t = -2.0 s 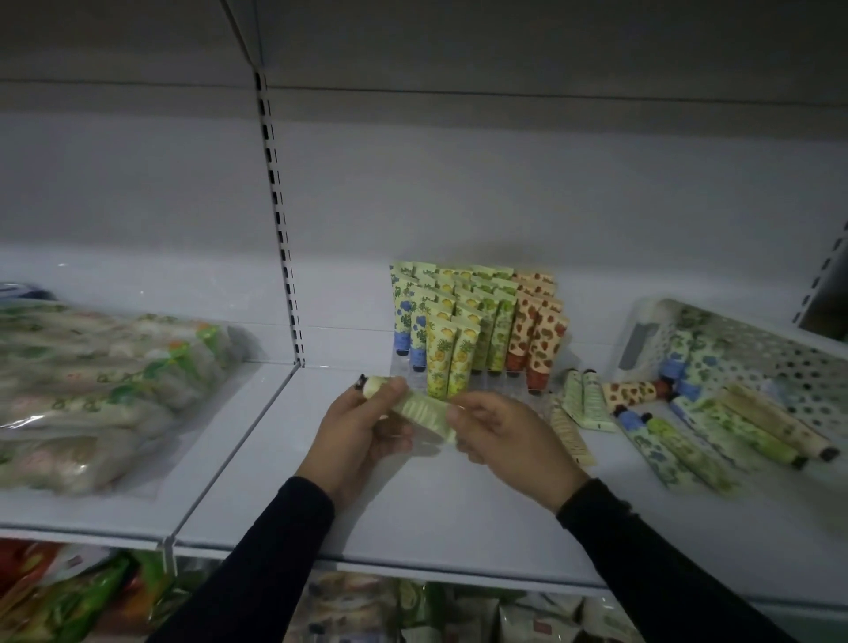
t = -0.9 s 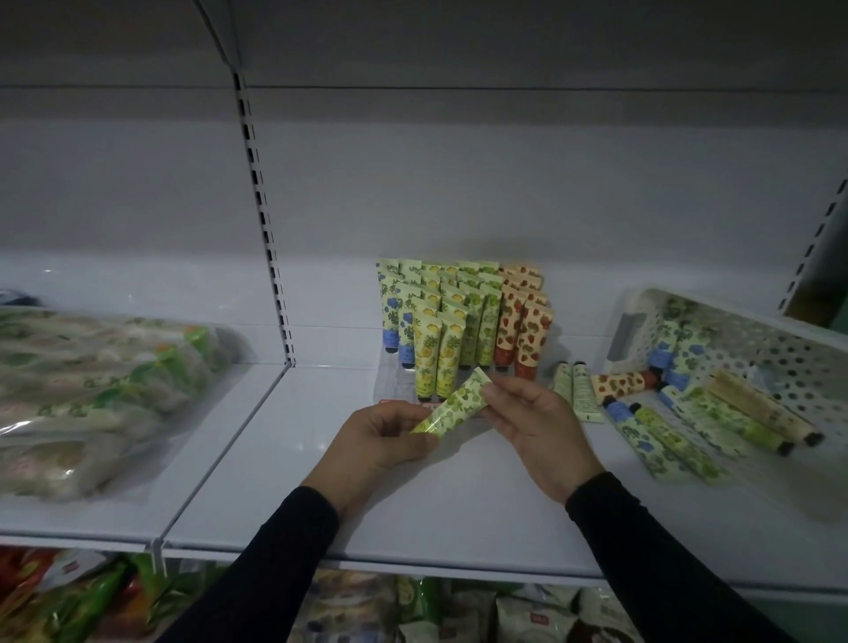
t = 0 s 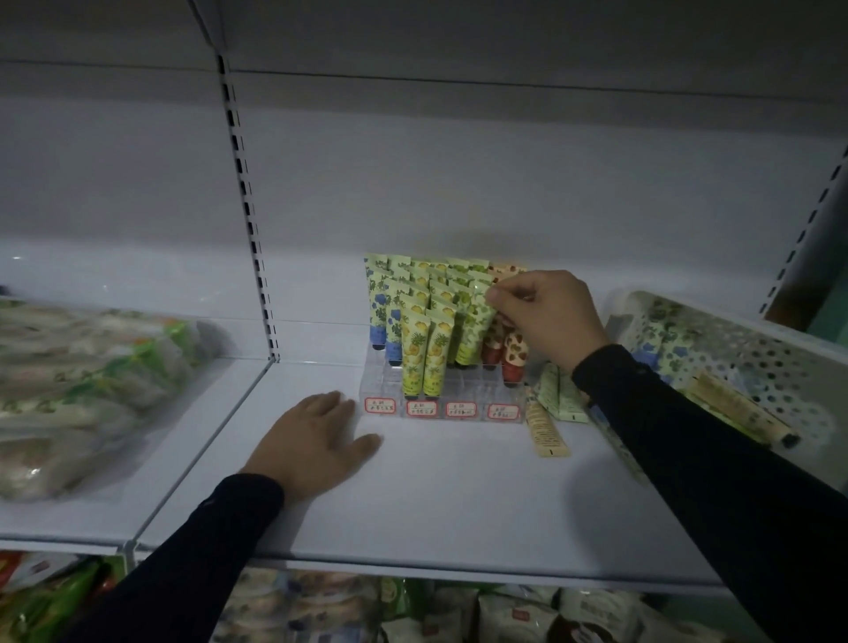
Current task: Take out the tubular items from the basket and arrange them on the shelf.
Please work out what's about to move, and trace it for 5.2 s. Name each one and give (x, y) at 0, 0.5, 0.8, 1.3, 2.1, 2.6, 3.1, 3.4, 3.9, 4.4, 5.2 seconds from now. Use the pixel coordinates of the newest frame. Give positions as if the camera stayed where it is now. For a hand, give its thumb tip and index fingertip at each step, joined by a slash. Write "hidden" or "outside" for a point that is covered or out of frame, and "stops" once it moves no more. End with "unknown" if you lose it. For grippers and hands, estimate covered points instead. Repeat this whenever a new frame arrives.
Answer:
green patterned tube: (474, 325) (463, 337) stops
green patterned tube: (549, 387) (549, 387) (549, 387) (549, 387) (549, 387) (549, 387) (549, 387) (549, 387) (549, 387) (560, 385) (597, 409)
blue and green patterned tube: (630, 439) (630, 439) (630, 439) (630, 439) (630, 439) (630, 439) (630, 439) (630, 439) (630, 439) (639, 429) (655, 405)
green patterned tube: (662, 442) (662, 442) (662, 442) (662, 442) (662, 442) (662, 442) (662, 442) (662, 442) (662, 442) (668, 428) (687, 416)
tan and brown tube: (543, 426) (543, 426) (543, 426) (543, 426) (543, 426) (543, 426) (543, 426) (543, 426) (543, 426) (543, 426) (528, 445)
left hand: (383, 432)/(357, 415) (383, 429)/(355, 413) (382, 426)/(358, 406) (384, 427)/(362, 401) (384, 432)/(359, 413) (386, 429)/(361, 405) (377, 425)/(354, 410) (424, 435)/(412, 406) (614, 427)/(583, 400) (603, 435)/(582, 416) (593, 460)/(580, 413)
right hand: (491, 287)/(489, 293) (470, 295)/(477, 310) (466, 298)/(474, 312) (464, 300)/(482, 316) (464, 300)/(485, 326) (466, 289)/(490, 325) (520, 303)/(514, 325) (583, 376)/(579, 371) (615, 434)/(644, 423) (617, 443)/(643, 436) (647, 421)/(668, 427)

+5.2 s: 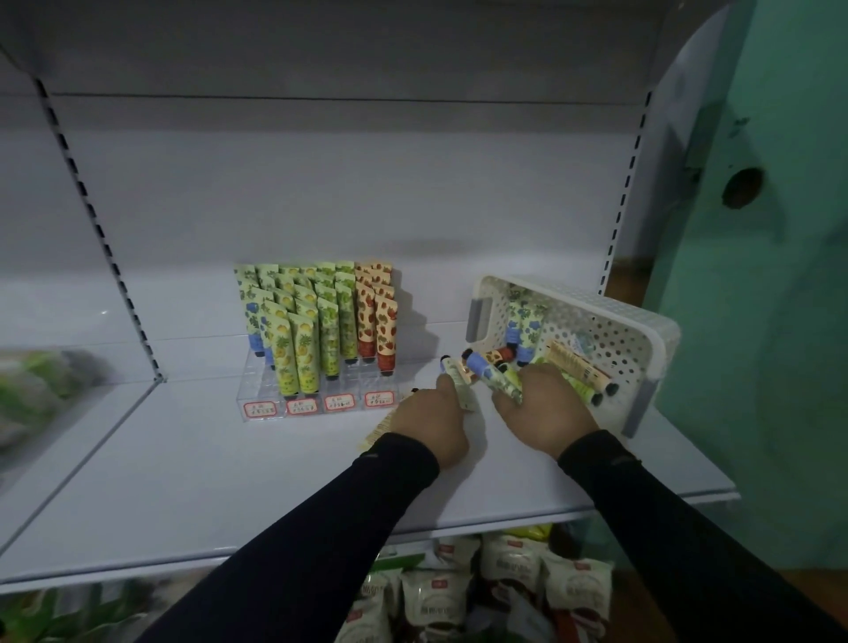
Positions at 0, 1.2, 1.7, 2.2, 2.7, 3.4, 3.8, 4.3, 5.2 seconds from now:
green patterned tube: (457, 384) (394, 412) (387, 414) (392, 376) (377, 337) (352, 325) (346, 336) stops
blue and green patterned tube: (490, 374) (319, 419) (321, 430) stops
green patterned tube: (511, 379) (299, 423) stops
left hand: (452, 429)/(443, 390) (332, 396)/(328, 376) (336, 402)/(323, 387) stops
right hand: (497, 389)/(519, 391) (368, 419)/(381, 379) (370, 412)/(364, 361) (388, 368)/(399, 357) (396, 313)/(379, 330) (360, 289)/(359, 315) (345, 302)/(354, 327) (352, 293)/(367, 321) (346, 288)/(365, 320)

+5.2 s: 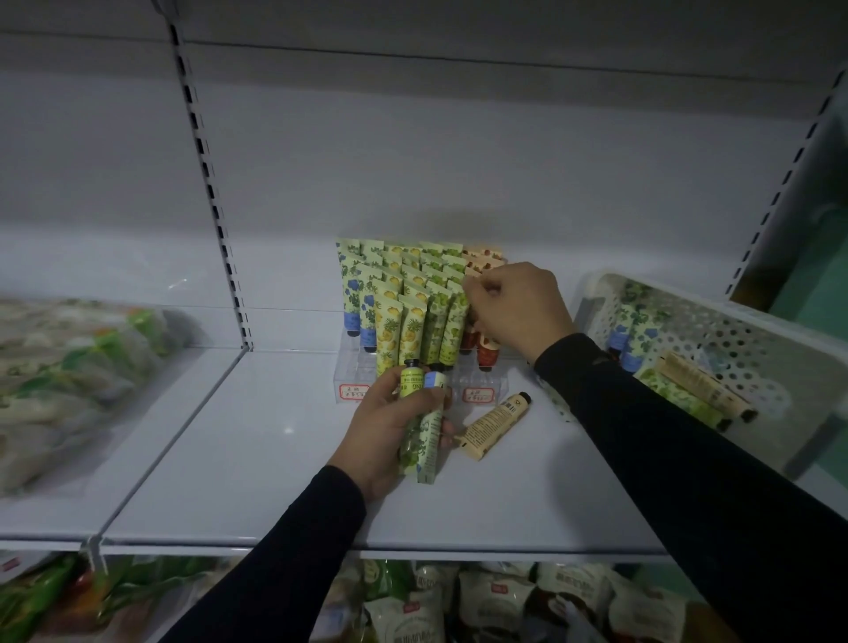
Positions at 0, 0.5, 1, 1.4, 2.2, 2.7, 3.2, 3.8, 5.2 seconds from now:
blue and green patterned tube: (429, 427) (441, 434) (465, 418) (477, 390) (273, 286) (288, 296) (297, 305) (300, 302) (322, 314)
green patterned tube: (409, 416) (409, 419) (410, 419) (407, 419) (287, 402) (287, 403) (287, 403) (288, 404) (390, 380)
left hand: (446, 397)/(437, 377) (455, 389)/(439, 359) (439, 381)/(436, 366) (437, 384)/(435, 367) (296, 364)/(298, 367) (300, 366)/(304, 366) (302, 366)/(305, 363) (302, 366)/(305, 365) (375, 401)/(359, 387)
right hand: (467, 273)/(480, 310) (435, 399)/(453, 382) (463, 403)/(446, 385) (479, 372)/(478, 358) (351, 238)/(365, 258) (336, 253)/(360, 272) (342, 262)/(370, 279) (351, 266)/(370, 268) (429, 371)/(427, 366)

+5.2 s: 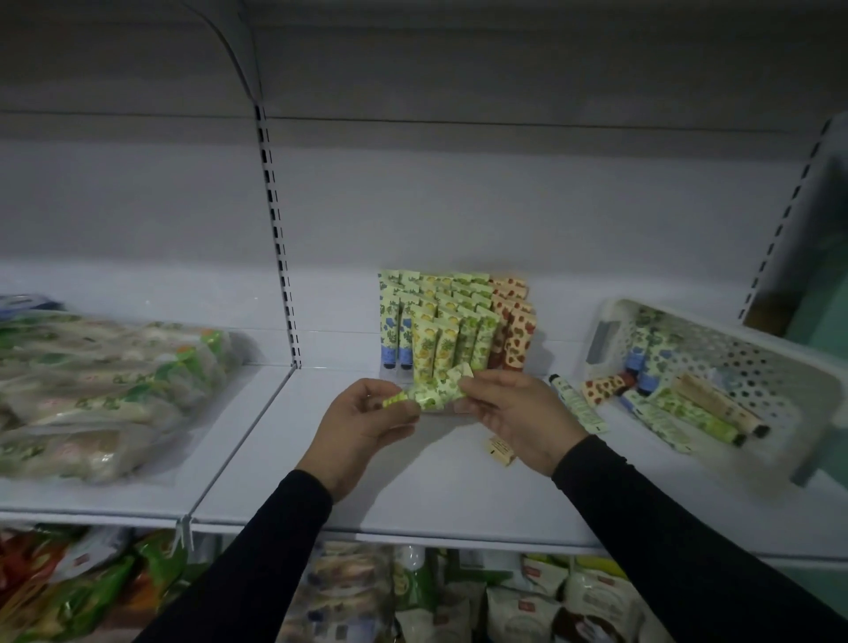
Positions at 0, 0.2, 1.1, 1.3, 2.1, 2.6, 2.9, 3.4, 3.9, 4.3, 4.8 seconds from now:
green patterned tube: (428, 391) (447, 391) (468, 351) (465, 355) (461, 359) (455, 359) (457, 360) (462, 359) stops
left hand: (416, 409)/(401, 397) (437, 426)/(428, 414) (387, 440)/(359, 438) (387, 440)/(360, 438) (389, 439)/(361, 438) (392, 437)/(364, 427) (393, 437)/(370, 431) (381, 401)/(365, 379) (439, 327)/(442, 316) (445, 324)/(446, 320) (444, 326)/(450, 315)
right hand: (462, 384)/(460, 380) (467, 380)/(465, 378) (482, 322)/(482, 326) (477, 324)/(478, 328) (466, 326)/(472, 334) (459, 325)/(466, 336) (459, 326)/(465, 335) (468, 325)/(473, 333) stops

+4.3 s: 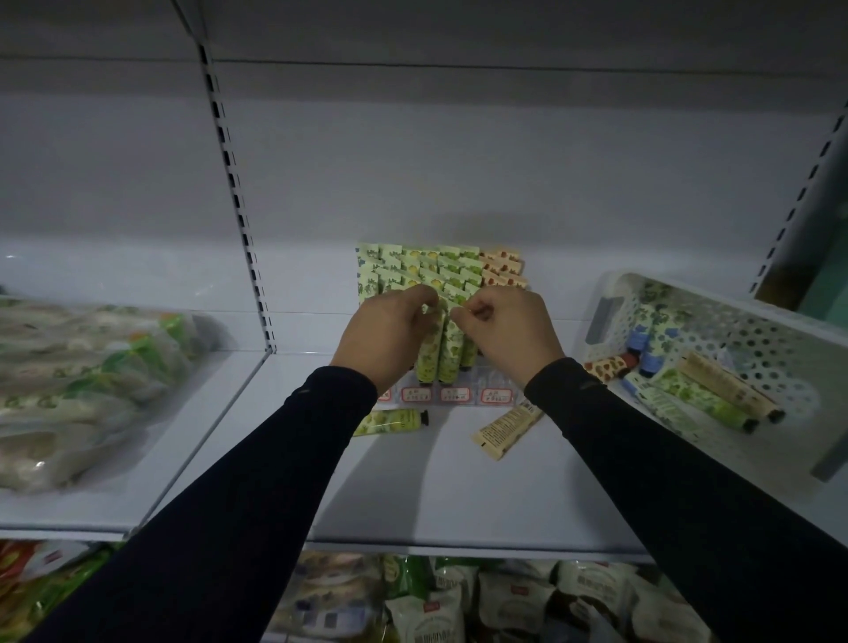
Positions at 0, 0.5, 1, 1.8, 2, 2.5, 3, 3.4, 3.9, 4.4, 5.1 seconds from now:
yellow patterned tube: (390, 422) (390, 422) (390, 422) (407, 401) (406, 400) (406, 334) (403, 342) stops
left hand: (429, 304)/(431, 299) (428, 306)/(435, 294) (398, 354)/(389, 364) (400, 404)/(400, 358) (411, 402)/(402, 373) (354, 392)/(333, 388) (356, 422)/(332, 420) (357, 423)/(336, 410) (353, 424)/(334, 410) (357, 422)/(333, 409) (510, 435)/(490, 399)
right hand: (455, 304)/(463, 317) (451, 302)/(463, 317) (457, 293)/(465, 316) (395, 422)/(399, 368) (403, 406)/(400, 343) (423, 296)/(423, 307) (403, 297)/(424, 327) (402, 300)/(427, 327) (403, 301)/(424, 324) (413, 271)/(424, 287) (598, 398)/(608, 381)

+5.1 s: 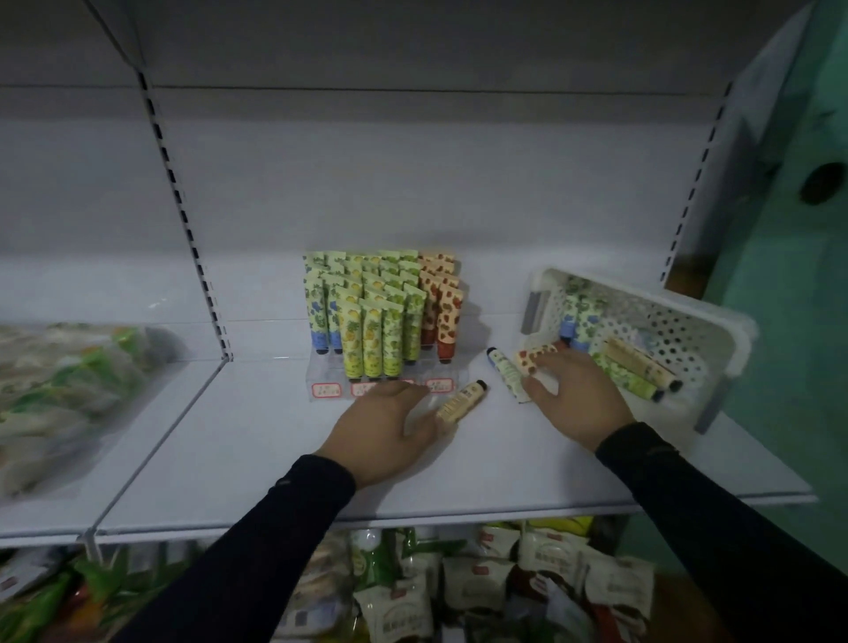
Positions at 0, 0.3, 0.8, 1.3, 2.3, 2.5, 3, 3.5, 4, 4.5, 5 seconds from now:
tan and brown tube: (460, 403) (476, 395) (467, 375) (417, 381) (275, 390) stops
blue and green patterned tube: (509, 375) (509, 375) (509, 373) (509, 372) (406, 326) (336, 308) (313, 314) (319, 317) (324, 325) stops
blue and green patterned tube: hidden (572, 370) (528, 390) (445, 434) (283, 437) (276, 437) (265, 437) stops
left hand: (443, 416)/(430, 388) (478, 400)/(471, 399) (488, 381)/(477, 371) (439, 380)/(437, 380) (298, 393)/(291, 391) stops
right hand: (525, 380)/(537, 366) (554, 383)/(572, 359) (490, 401)/(487, 375) (500, 386)/(518, 366) (420, 284)/(418, 292) (351, 259)/(355, 275) (312, 272)/(322, 291) (319, 273)/(326, 292) (332, 284)/(340, 302) stops

